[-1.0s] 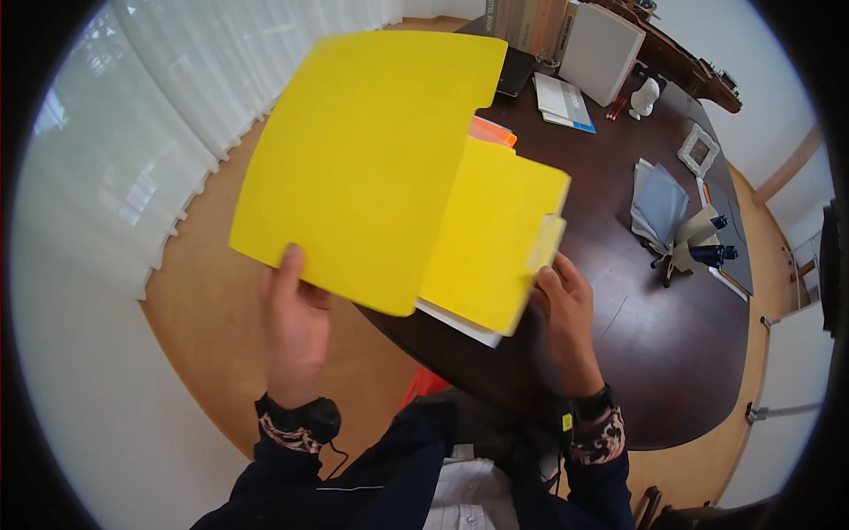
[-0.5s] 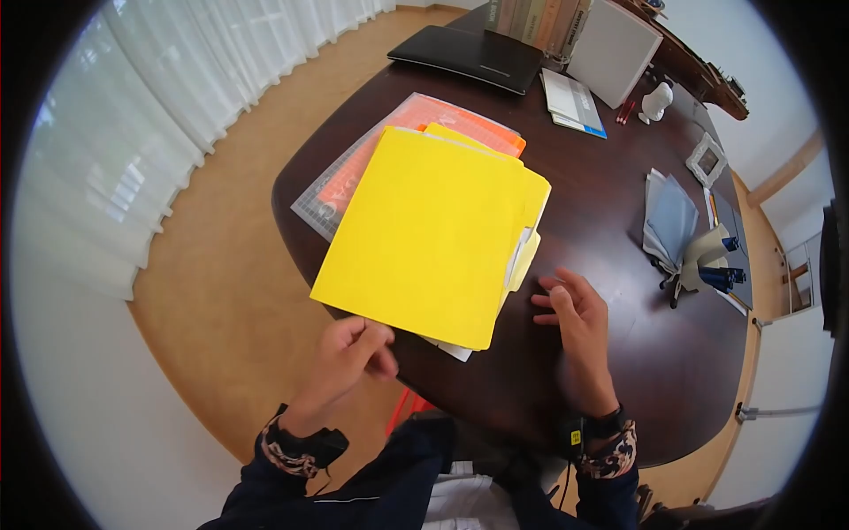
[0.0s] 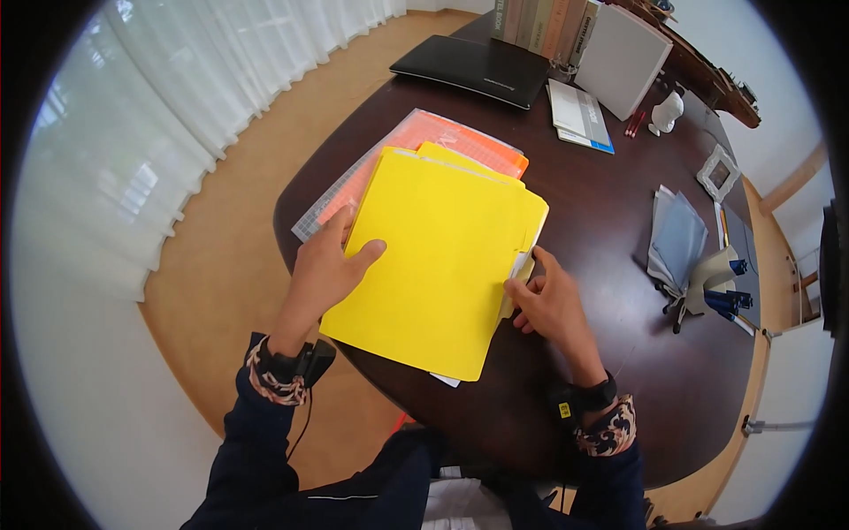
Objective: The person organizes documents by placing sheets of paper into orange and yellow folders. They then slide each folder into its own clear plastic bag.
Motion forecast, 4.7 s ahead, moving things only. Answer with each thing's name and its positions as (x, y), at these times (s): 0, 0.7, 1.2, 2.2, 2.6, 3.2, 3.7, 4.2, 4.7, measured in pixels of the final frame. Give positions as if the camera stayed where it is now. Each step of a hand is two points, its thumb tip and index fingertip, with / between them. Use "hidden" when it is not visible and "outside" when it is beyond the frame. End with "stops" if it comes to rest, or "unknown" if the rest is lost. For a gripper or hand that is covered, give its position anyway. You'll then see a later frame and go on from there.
stack of yellow folders: (431, 258) (585, 179) (621, 255) (554, 309) (545, 327) (547, 324) (562, 311) stops
clear plastic document bag: (352, 183) (352, 183) (352, 183) (415, 190) (412, 191) (415, 200) (425, 249) (419, 262) (422, 270)
left hand: (375, 241)/(351, 215) (478, 222)/(466, 192) (527, 267)/(515, 220) (435, 258)/(403, 223) (413, 243)/(392, 221) (417, 247)/(425, 228) (432, 313)/(440, 281) (440, 329)/(446, 288) (457, 338)/(462, 292)
right hand: (512, 283)/(534, 253) (646, 243)/(632, 215) (655, 303)/(654, 270) (598, 338)/(586, 308) (591, 350)/(578, 313) (590, 341)/(579, 316) (597, 331)/(587, 312) (597, 331)/(584, 309) (594, 331)/(586, 315)

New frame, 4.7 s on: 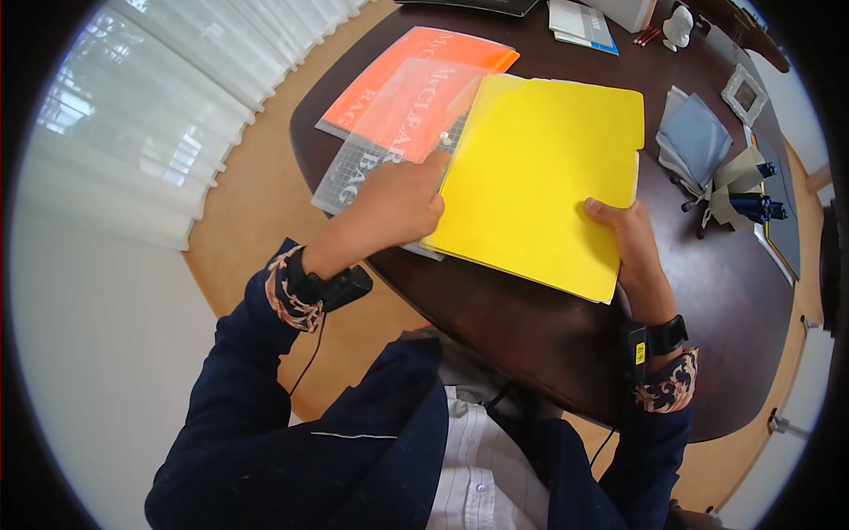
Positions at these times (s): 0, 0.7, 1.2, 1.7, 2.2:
stack of yellow folders: (544, 179) (554, 168) (556, 165) (553, 170) (551, 162)
clear plastic document bag: (402, 139) (419, 122) (473, 148) (548, 168) (544, 161)
left hand: (432, 198)/(440, 158) (458, 179)/(478, 141) (527, 214)/(552, 193) (601, 245)/(619, 240) (603, 258)/(610, 261)
right hand: (588, 203)/(581, 189) (595, 205)/(589, 183) (594, 205)/(586, 182) (614, 182)/(588, 174) (615, 185)/(593, 171)

